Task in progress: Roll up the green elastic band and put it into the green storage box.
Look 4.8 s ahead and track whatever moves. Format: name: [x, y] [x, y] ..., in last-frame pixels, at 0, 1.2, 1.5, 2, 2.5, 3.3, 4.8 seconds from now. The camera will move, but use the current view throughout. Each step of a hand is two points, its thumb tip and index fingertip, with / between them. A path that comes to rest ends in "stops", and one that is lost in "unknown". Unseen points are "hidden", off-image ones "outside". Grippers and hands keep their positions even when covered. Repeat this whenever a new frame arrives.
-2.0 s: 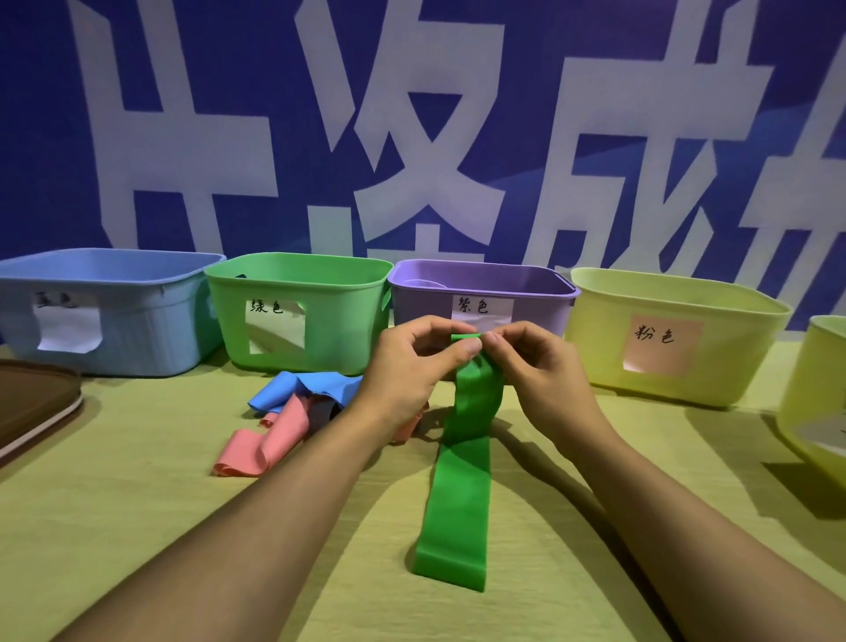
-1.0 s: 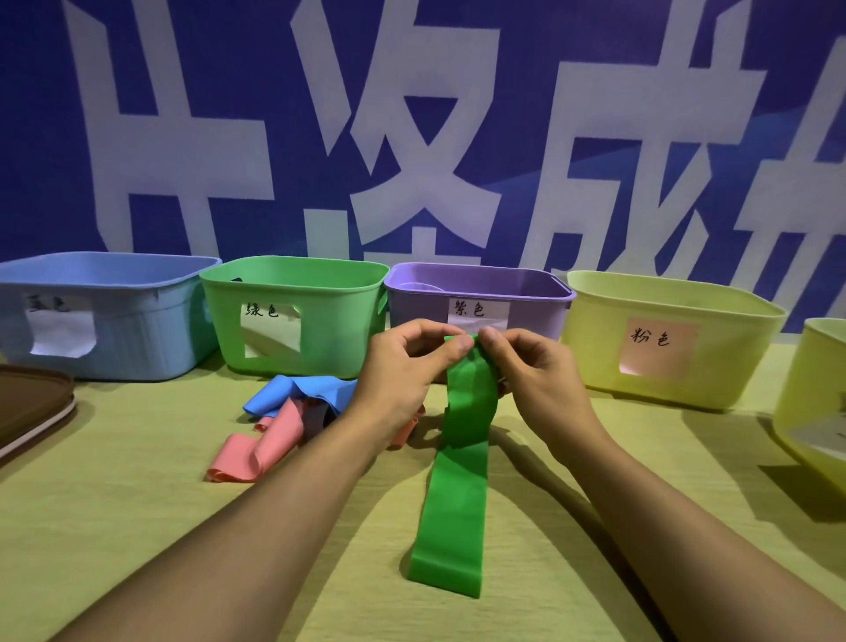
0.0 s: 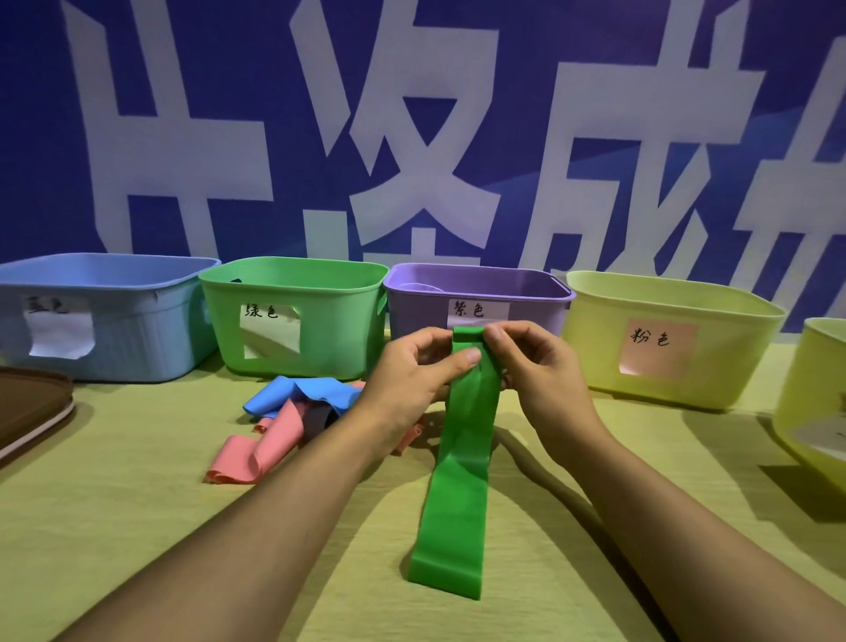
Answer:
green elastic band: [463, 458] [462, 467] [464, 466] [468, 458] [473, 448] [475, 446] [470, 430]
left hand: [475, 357]/[473, 341] [467, 349]/[467, 343] [466, 352]/[465, 342] [456, 333]/[460, 333] [460, 341]/[454, 331] [469, 364]/[463, 335] [463, 355]/[462, 346]
right hand: [492, 333]/[480, 330] [493, 324]/[472, 354] [486, 333]/[474, 354] [478, 347]/[474, 346] [491, 328]/[461, 354] [482, 338]/[465, 358] [482, 340]/[467, 356]

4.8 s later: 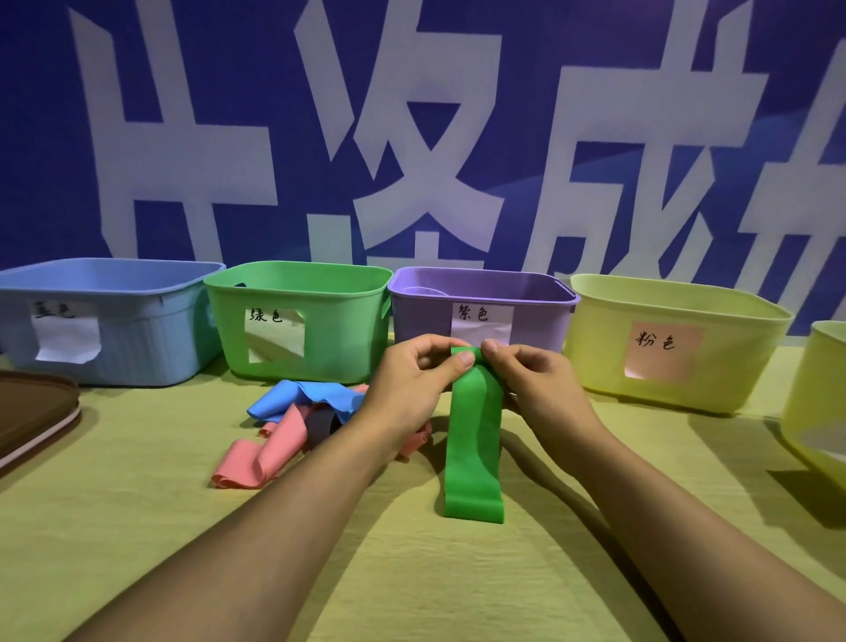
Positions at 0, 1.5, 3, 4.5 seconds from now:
green elastic band: [475, 434] [468, 419] [473, 416] [462, 399]
left hand: [468, 359]/[467, 350] [466, 343]/[473, 354] [466, 353]/[468, 347] [463, 332]/[466, 372]
right hand: [487, 344]/[472, 360] [479, 357]/[474, 342] [490, 342]/[473, 363] [480, 370]/[468, 343]

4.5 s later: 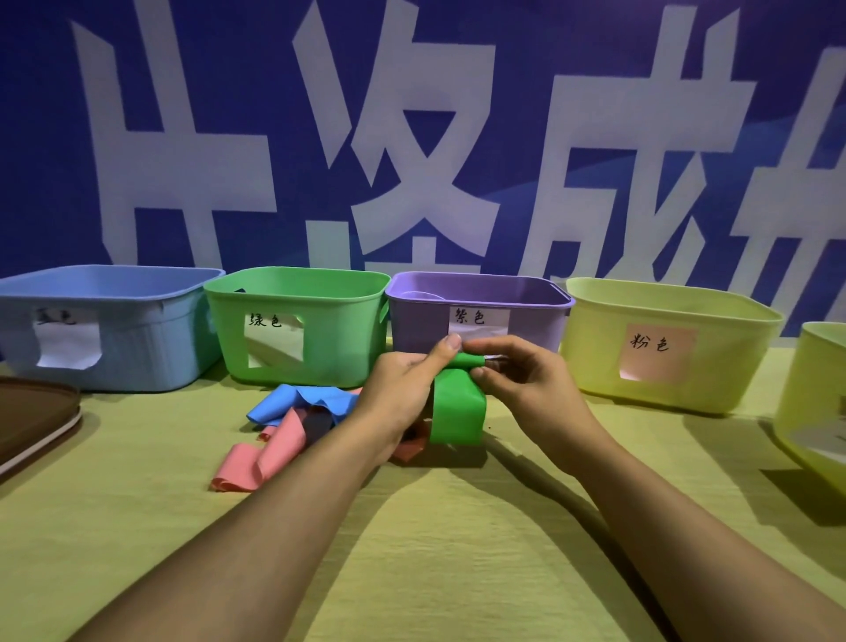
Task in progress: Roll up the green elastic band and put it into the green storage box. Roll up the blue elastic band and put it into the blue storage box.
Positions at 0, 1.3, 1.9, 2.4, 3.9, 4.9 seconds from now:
green elastic band: [459, 401] [462, 383] [463, 373] [473, 366] [457, 331] hidden
left hand: [459, 335]/[463, 374] [459, 325]/[475, 372] [461, 338]/[479, 373] [479, 368]/[481, 370] [458, 332]/[455, 328] [365, 282]/[337, 291]
right hand: [476, 372]/[465, 346] [474, 355]/[460, 371] [493, 334]/[464, 370] [495, 331]/[485, 401] [479, 332]/[452, 359] [432, 374]/[432, 372]

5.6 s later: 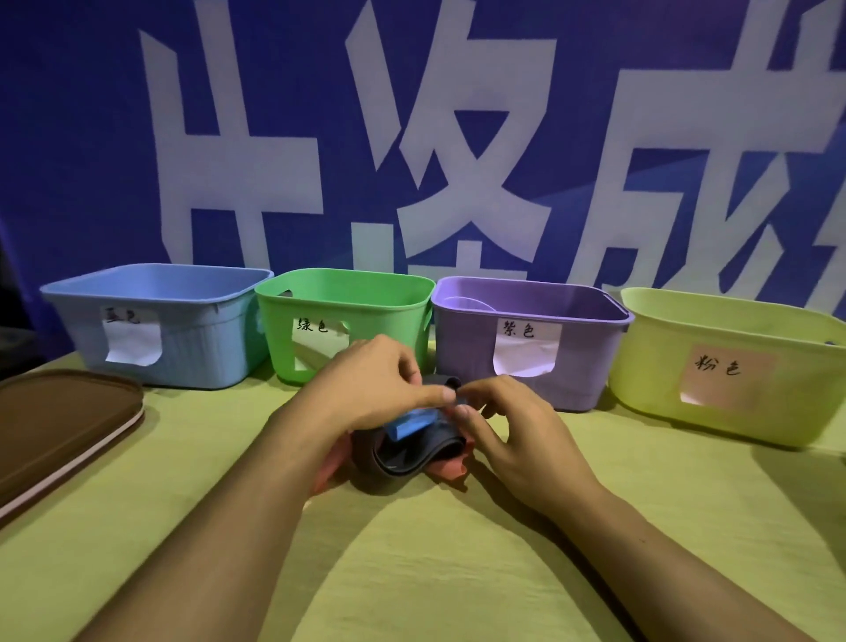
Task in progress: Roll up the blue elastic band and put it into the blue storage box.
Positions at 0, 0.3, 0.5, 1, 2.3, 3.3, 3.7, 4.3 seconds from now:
blue elastic band: [410, 422] [406, 422] [434, 406] [467, 399] [553, 488] [524, 480] stops
left hand: [459, 392]/[416, 395] [435, 394]/[408, 407] [476, 347]/[467, 374] [493, 341]/[491, 324] [554, 542]/[540, 561] [497, 370]/[507, 360] [499, 365]/[507, 352] [519, 366]/[510, 346]
right hand: [458, 407]/[457, 398] [464, 399]/[458, 392] [460, 397]/[455, 376] [514, 348]/[487, 344] [574, 332]/[570, 327] [527, 359]/[512, 348] [535, 347]/[517, 340] [528, 359]/[521, 339]

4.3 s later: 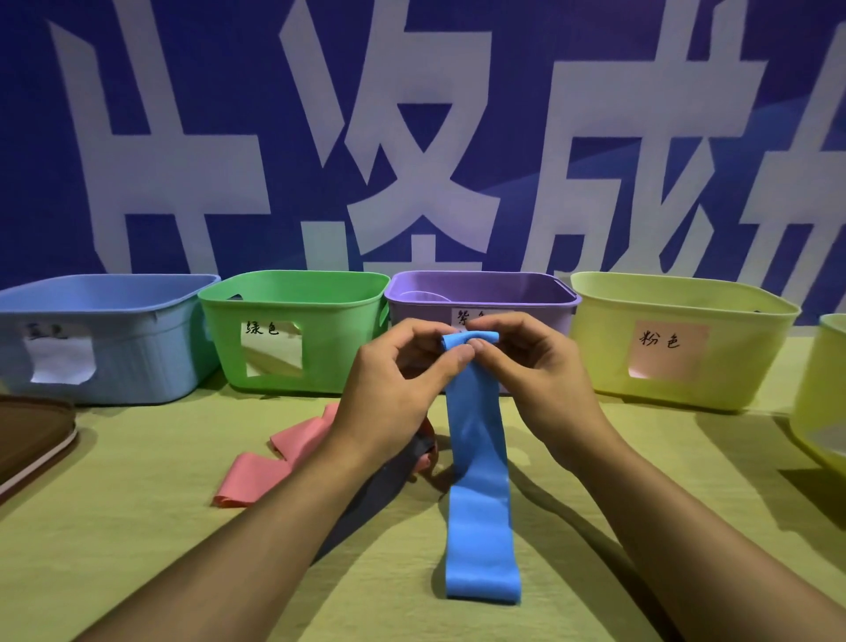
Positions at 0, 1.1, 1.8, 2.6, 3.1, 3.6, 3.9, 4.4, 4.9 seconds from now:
blue elastic band: [480, 465] [480, 466] [477, 469] [475, 473] [466, 469] [468, 463] [472, 462] [463, 460] [466, 455]
left hand: [468, 352]/[460, 334] [457, 360]/[454, 334] [456, 336]/[457, 365] [459, 368]/[450, 360] [453, 330]/[471, 362] [459, 340]/[468, 358] [459, 355]/[462, 370] [446, 324]/[476, 354] [459, 334]/[461, 371]
right hand: [476, 345]/[470, 325] [484, 339]/[467, 337] [467, 352]/[459, 336] [468, 343]/[457, 370] [463, 353]/[452, 350] [481, 329]/[457, 348] [475, 340]/[461, 356] [462, 355]/[455, 344] [480, 332]/[455, 352]

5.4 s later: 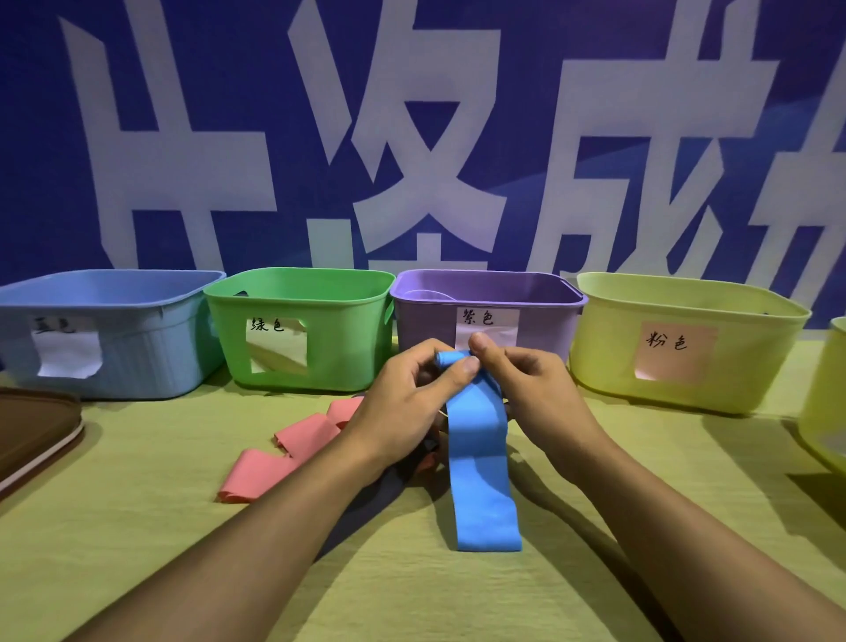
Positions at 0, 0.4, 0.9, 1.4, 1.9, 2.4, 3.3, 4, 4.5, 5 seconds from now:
blue elastic band: [478, 449] [471, 440] [460, 414] [465, 395] [476, 401] [464, 399] [464, 397] [470, 389] [464, 381] [471, 378]
left hand: [474, 364]/[471, 378] [460, 327]/[482, 373] [454, 333]/[483, 369] [462, 342]/[472, 359] [473, 363]/[471, 372] [459, 339]/[475, 369] [455, 341]/[474, 358] [460, 375]/[462, 369] [452, 342]/[461, 381] [460, 365]/[472, 373]
right hand: [476, 335]/[456, 363] [470, 346]/[461, 370] [461, 359]/[458, 353] [475, 341]/[464, 351] [479, 336]/[461, 366] [462, 359]/[457, 363] [466, 347]/[455, 368] [470, 354]/[462, 372] [467, 364]/[455, 363] [480, 334]/[457, 370]

